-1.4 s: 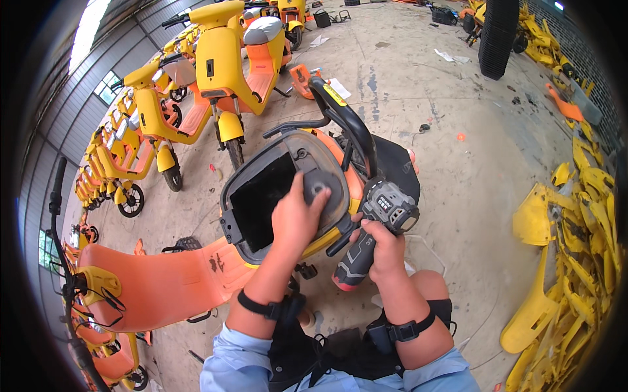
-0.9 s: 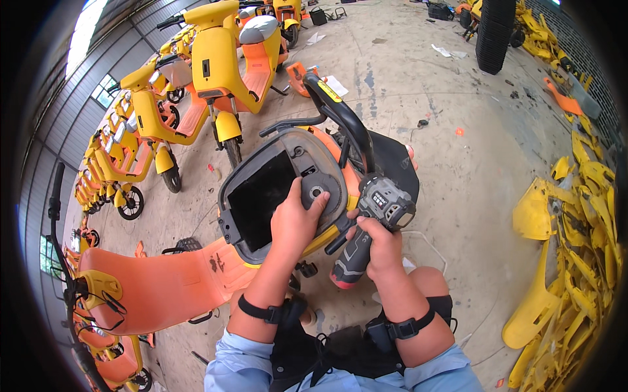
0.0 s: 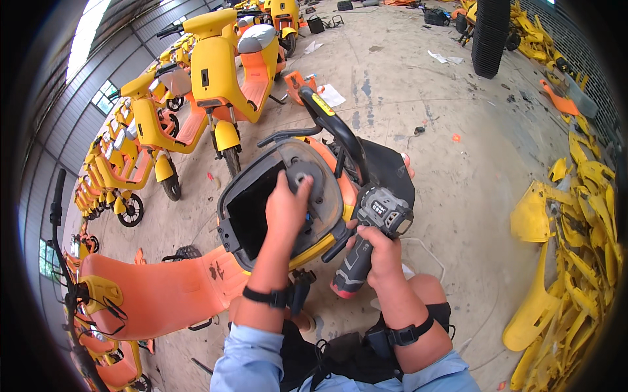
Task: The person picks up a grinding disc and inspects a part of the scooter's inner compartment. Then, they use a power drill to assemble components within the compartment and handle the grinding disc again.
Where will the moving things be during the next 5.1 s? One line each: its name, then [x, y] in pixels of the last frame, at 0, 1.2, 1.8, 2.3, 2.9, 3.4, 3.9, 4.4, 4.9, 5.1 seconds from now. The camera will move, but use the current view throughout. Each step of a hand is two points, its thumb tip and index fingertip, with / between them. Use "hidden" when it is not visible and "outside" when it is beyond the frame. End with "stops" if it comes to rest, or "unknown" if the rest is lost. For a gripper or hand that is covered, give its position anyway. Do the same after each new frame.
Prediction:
round gray grinding disc: [304, 180] [292, 186] [285, 164] [282, 165] [310, 207] [313, 205] [315, 200] [315, 202] [316, 202] [313, 196]
left hand: [306, 178]/[278, 172] [292, 179]/[284, 185] [292, 154]/[278, 166] [292, 157]/[275, 170] [321, 205]/[296, 204] [324, 203]/[302, 199] [324, 193]/[302, 197] [322, 192]/[301, 196] [327, 198]/[304, 194] [320, 189]/[299, 195]

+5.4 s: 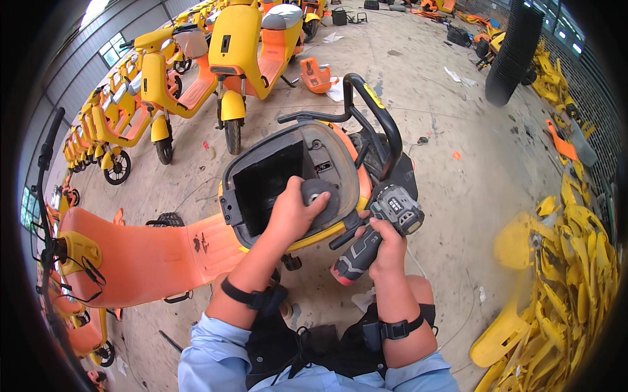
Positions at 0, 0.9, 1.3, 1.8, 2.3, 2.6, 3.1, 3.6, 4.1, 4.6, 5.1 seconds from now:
round gray grinding disc: [318, 197] [323, 191] [332, 175] [332, 185] [331, 175] [322, 155] [327, 185] [268, 209] [272, 221] [275, 218] [272, 223]
gray and black cordless drill: [379, 229] [380, 230] [378, 228] [380, 230] [380, 228] [380, 229] [382, 228] [381, 234] [374, 258] [382, 249] [380, 255]
left hand: [328, 194]/[306, 187] [339, 188]/[315, 180] [346, 175]/[320, 174] [342, 178]/[315, 182] [339, 168]/[313, 174] [332, 147]/[307, 157] [342, 184]/[312, 186] [259, 214]/[254, 209] [265, 229]/[260, 223] [272, 225]/[266, 219] [264, 229]/[260, 223]
right hand: [374, 220]/[371, 210] [378, 219]/[373, 209] [377, 219]/[372, 209] [374, 221]/[372, 211] [374, 219]/[371, 210] [376, 220]/[371, 210] [379, 219]/[374, 209] [376, 228]/[373, 215] [358, 258]/[372, 234] [370, 244]/[382, 228] [366, 248]/[378, 237]

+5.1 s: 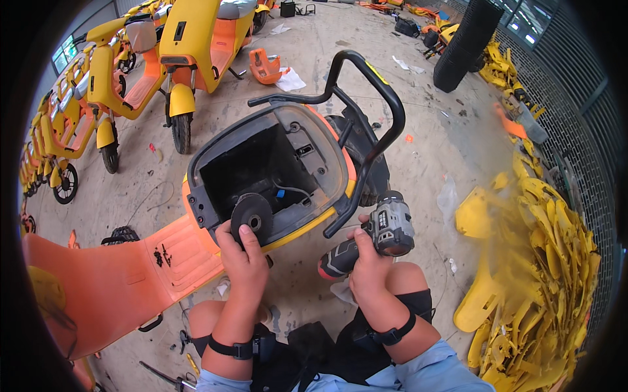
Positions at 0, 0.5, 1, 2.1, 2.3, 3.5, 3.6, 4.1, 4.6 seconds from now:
round gray grinding disc: [252, 219] [256, 213] [248, 204] [284, 222] [287, 219] [287, 219] [287, 219] [286, 219] [281, 217]
gray and black cordless drill: [373, 236] [364, 234] [304, 267] [315, 261] [317, 261] [317, 261] [317, 261] [315, 261] [312, 260]
left hand: [245, 227]/[237, 221] [252, 218]/[239, 213] [247, 218]/[238, 211] [283, 243]/[280, 227] [285, 244]/[284, 226] [282, 241]/[286, 222] [281, 240]/[286, 221] [280, 238]/[286, 220] [283, 234]/[278, 220]
right hand: [359, 231]/[367, 219] [343, 234]/[353, 215] [291, 279]/[300, 240] [306, 276]/[295, 244] [311, 275]/[296, 245] [313, 271]/[298, 244] [313, 271]/[299, 244] [310, 269]/[297, 244] [308, 268]/[296, 244]

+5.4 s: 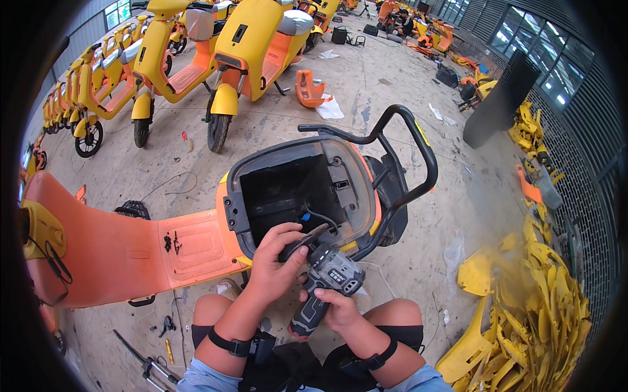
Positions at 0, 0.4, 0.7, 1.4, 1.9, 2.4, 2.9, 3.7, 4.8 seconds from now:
round gray grinding disc: [303, 242] [301, 243] [295, 236] [279, 212] [283, 225] [295, 256] [295, 272] [294, 288] [293, 277]
gray and black cordless drill: [325, 285] [325, 286] [328, 288] [363, 208] [351, 187] [363, 195] stops
left hand: [304, 250]/[303, 237] [302, 251]/[301, 241] [292, 249]/[291, 239] [286, 243]/[278, 228] [288, 255]/[284, 241] [299, 284]/[285, 253] [275, 271]/[300, 253] [290, 285]/[305, 283] [291, 289]/[310, 269]
right hand: [318, 292]/[311, 268] [316, 294]/[310, 269] [317, 299]/[313, 270] [364, 230]/[381, 191] [347, 209]/[364, 185] [310, 276]/[294, 272] [312, 286]/[297, 292] [305, 287]/[308, 264] [315, 276]/[303, 289]

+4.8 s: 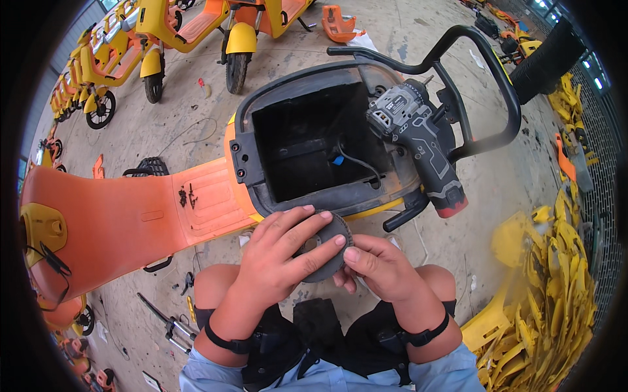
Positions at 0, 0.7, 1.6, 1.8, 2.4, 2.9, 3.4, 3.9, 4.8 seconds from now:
round gray grinding disc: [319, 246] [322, 247] [328, 247] [329, 248] [331, 251] stops
left hand: [316, 260]/[342, 238] [327, 262]/[344, 235] [332, 260]/[346, 234] [337, 262]/[348, 233] [342, 265]/[348, 230] [332, 262]/[345, 231] [330, 262]/[342, 230] [328, 262]/[339, 231] [322, 258]/[339, 228]
right hand: [348, 248]/[332, 261] [350, 263]/[334, 268] [348, 269]/[337, 272] [352, 270]/[338, 273] [350, 270]/[339, 274] [352, 268]/[335, 273] [349, 264]/[332, 271] [347, 258]/[330, 270] [373, 245]/[349, 258]

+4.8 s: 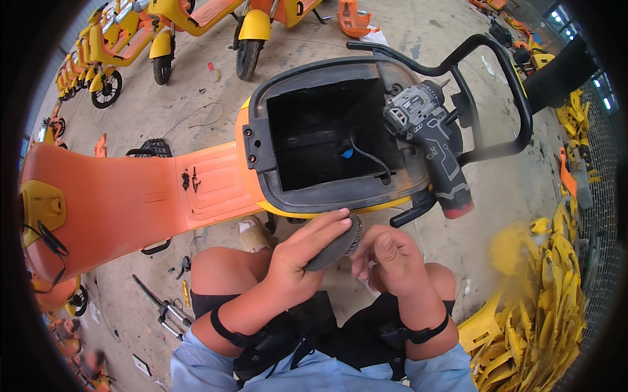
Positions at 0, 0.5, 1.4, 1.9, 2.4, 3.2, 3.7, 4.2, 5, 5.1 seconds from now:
round gray grinding disc: [335, 244] [331, 247] [334, 257] [335, 261] [332, 265] [331, 239] [336, 241] [340, 238] [344, 238] [345, 238]
left hand: [328, 249]/[348, 221] [335, 249]/[340, 227] [335, 248]/[341, 250] [333, 243]/[344, 253] [330, 243]/[339, 257] [335, 257]/[352, 230] [336, 258]/[356, 235] [340, 254]/[356, 227] [340, 250]/[354, 221] [341, 250]/[354, 221]
right hand: [381, 240]/[356, 251] [345, 249]/[351, 211] [344, 254]/[353, 225] [347, 254]/[354, 228] [343, 254]/[349, 231] [363, 257]/[360, 196] [346, 268]/[355, 200] [350, 262]/[356, 196] [355, 254]/[358, 197] [355, 254]/[357, 197]

